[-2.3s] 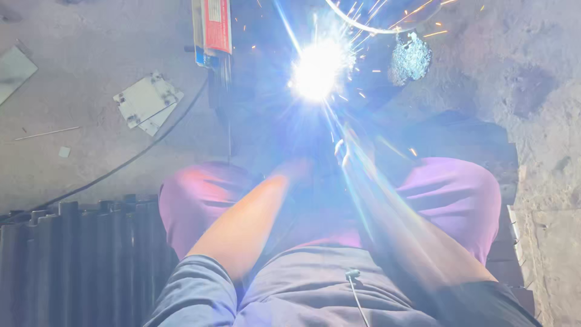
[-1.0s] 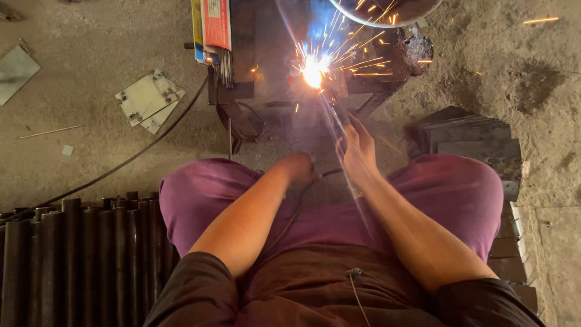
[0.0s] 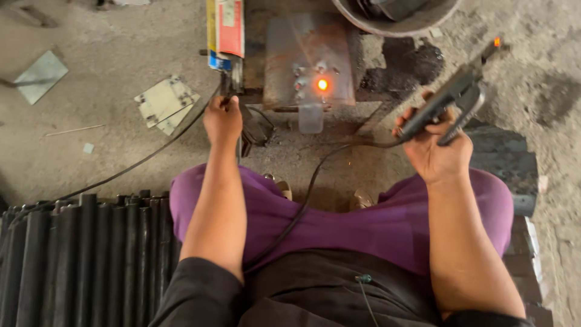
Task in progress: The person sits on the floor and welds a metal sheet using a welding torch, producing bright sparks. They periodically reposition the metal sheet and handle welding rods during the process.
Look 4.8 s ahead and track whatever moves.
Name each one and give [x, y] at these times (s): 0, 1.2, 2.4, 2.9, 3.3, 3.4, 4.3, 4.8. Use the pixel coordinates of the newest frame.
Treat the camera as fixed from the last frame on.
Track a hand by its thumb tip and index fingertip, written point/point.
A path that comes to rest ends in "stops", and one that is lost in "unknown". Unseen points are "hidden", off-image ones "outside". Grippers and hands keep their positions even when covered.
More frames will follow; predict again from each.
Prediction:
black electrode holder (welding torch): [449, 98] [511, 112] [491, 118] [472, 126] [468, 124] [467, 124] [431, 137] [470, 125]
welding rod: hidden [232, 99] [391, 156] [397, 138] [389, 139] [389, 140] [355, 104] [401, 50]
left hand: [236, 96]/[229, 101] [238, 138]/[227, 143] [417, 141]/[415, 144] [404, 142]/[416, 127] [398, 141]/[413, 127] [397, 141]/[411, 127] [321, 109]/[316, 107] [321, 120]/[312, 118]
right hand: [438, 116]/[426, 92] [507, 113]/[508, 110] [475, 125]/[492, 123] [459, 135]/[456, 134] [455, 136]/[455, 137] [453, 135]/[454, 135] [436, 146]/[422, 129] [472, 125]/[474, 113]

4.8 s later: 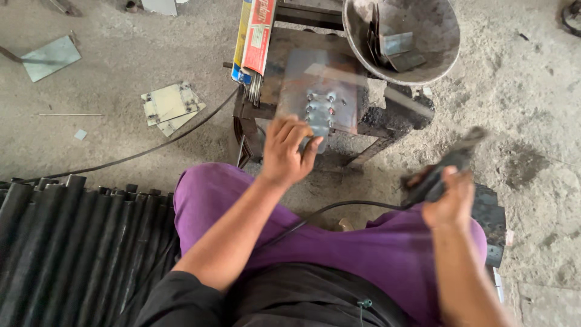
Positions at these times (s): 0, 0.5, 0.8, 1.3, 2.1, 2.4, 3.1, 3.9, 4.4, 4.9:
black electrode holder (welding torch): [445, 169] [466, 153] [469, 142] [401, 171] [425, 150] [427, 146] stops
welding rod: [395, 94] [393, 99] [393, 99] [349, 121] [367, 99] [374, 102] [377, 101] [372, 98] [377, 103] [376, 102]
rusty metal sheet with welded bracket: [319, 92] [307, 93] [308, 104] [320, 95] stops
left hand: [316, 136]/[309, 133] [296, 147]/[311, 156] [264, 143]/[276, 158] [258, 105]/[263, 120] [248, 124]/[254, 126] [248, 125]/[253, 126] [244, 123]/[243, 124] [244, 119]/[249, 120] [245, 120]/[250, 120] [249, 117]/[252, 118]
right hand: [447, 168]/[450, 160] [456, 156]/[466, 149] [444, 158]/[472, 138] [380, 177]/[413, 150] [399, 157]/[419, 147] [404, 155]/[420, 145] [408, 155]/[418, 148] [403, 151]/[416, 148] [404, 156]/[416, 151] [406, 157]/[417, 154]

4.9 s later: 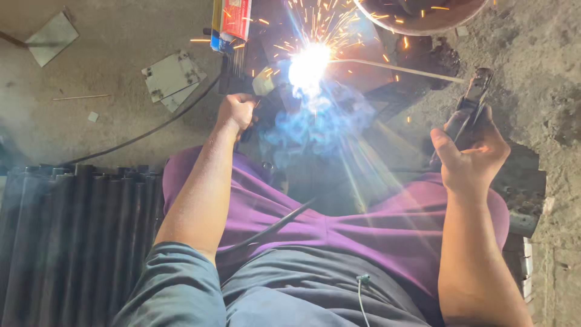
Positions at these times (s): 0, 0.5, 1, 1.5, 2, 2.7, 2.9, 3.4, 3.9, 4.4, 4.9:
black electrode holder (welding torch): [466, 112] [467, 111] [509, 130] hidden hidden hidden hidden hidden hidden hidden hidden
welding rod: [398, 68] [403, 69] [466, 27] hidden hidden hidden hidden hidden hidden hidden hidden
rusty metal sheet with welded bracket: [329, 73] [329, 73] [329, 73] [329, 73] [350, 93] [520, 167] [531, 160] outside [528, 217] [504, 209] [508, 210]
left hand: [255, 102]/[259, 103] [252, 103]/[257, 101] [278, 117]/[272, 119] [273, 101]/[277, 106] [271, 102]/[273, 111] [376, 16]/[377, 26] outside/[390, 1] [361, 19]/[365, 49] [280, 49]/[289, 62] [292, 52]/[301, 65] [271, 25]/[281, 38]
right hand: [438, 132]/[452, 127] [440, 129]/[454, 125] [530, 124]/[515, 120] [521, 234]/[503, 226] [517, 211]/[513, 210] [503, 150]/[470, 147] [521, 159]/[480, 148] outside [499, 218]/[496, 208] [468, 202]/[454, 189] [514, 207]/[496, 194]

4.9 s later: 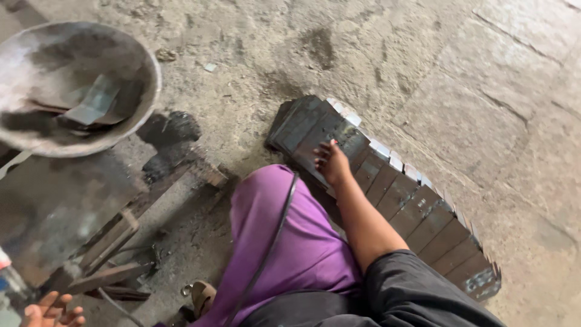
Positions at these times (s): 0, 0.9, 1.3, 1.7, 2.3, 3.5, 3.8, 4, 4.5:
curved gray metal sheet: hidden [174, 314] [176, 323] outside outside [132, 238] [130, 241] [106, 273] [106, 273]
small bent metal bracket: hidden hidden hidden hidden hidden [158, 117] [161, 121] [157, 111] [196, 232]
left hand: [31, 294]/[58, 281] [189, 323]/outside [192, 317]/[193, 321] outside outside [183, 264]/[151, 256] [184, 263]/[150, 254] [183, 271]/[143, 259] [198, 238]/[206, 241]
right hand: [334, 141]/[320, 145] [241, 214]/[237, 208] [232, 235]/[230, 228] [230, 235]/[228, 228] [232, 226]/[227, 218] [164, 133]/[163, 125] [168, 134]/[157, 129] [163, 116]/[149, 107] [210, 241]/[209, 207]

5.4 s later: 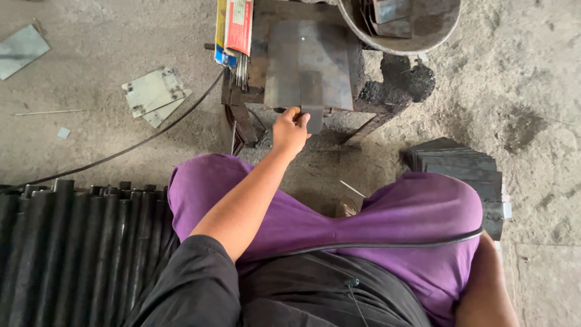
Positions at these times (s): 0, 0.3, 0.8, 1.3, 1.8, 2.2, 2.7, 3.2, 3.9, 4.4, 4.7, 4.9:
black electrode holder (welding torch): hidden hidden hidden [499, 136] [434, 137] [424, 139] [408, 147] [405, 147] [428, 142] [434, 138] stops
welding rod: [352, 189] [352, 189] [363, 153] [374, 116] [386, 75] [376, 81] [367, 88] [363, 91] [383, 85] [378, 87] [385, 91] [388, 91]
right hand: [459, 232]/[464, 231] [462, 222]/[464, 223] [505, 181]/[519, 181] [457, 150]/[503, 126] [400, 149]/[439, 130] [396, 148]/[435, 128] [388, 154]/[427, 125] [385, 157]/[423, 124] [401, 152]/[439, 128] [405, 153]/[438, 123] [406, 154]/[426, 136] [407, 156]/[430, 132]

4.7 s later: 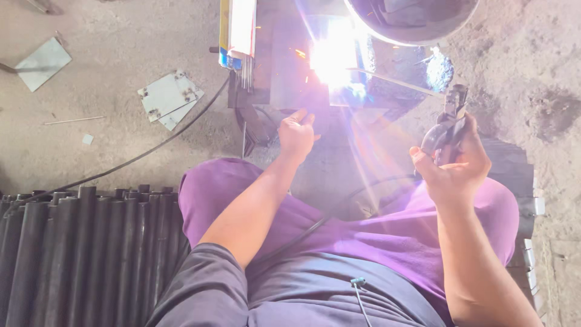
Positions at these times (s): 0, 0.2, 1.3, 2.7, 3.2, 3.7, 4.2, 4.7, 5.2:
black electrode holder (welding torch): [446, 131] [449, 131] [450, 128] [461, 124] [296, 200] [254, 210] [249, 199] [242, 200] [243, 199]
welding rod: [395, 81] [398, 81] hidden [441, 44] [284, 117] [247, 138] [248, 134] [243, 139] [247, 139]
small bent metal bracket: [318, 103] [318, 103] [318, 104] [322, 103] [331, 92] [331, 92] [331, 92] [331, 92] hidden
left hand: [311, 118]/[306, 110] [311, 120]/[308, 109] [313, 115]/[312, 108] [316, 113]/[314, 115] [324, 119]/[328, 121] [319, 118]/[326, 124] [321, 120]/[328, 129] [325, 118]/[330, 128] [326, 119]/[333, 125]
right hand: [416, 149]/[437, 128] [418, 150]/[442, 123] [419, 147]/[443, 125] [441, 141]/[453, 120] [308, 223]/[306, 193] [266, 234]/[258, 205] [260, 224]/[254, 196] stops

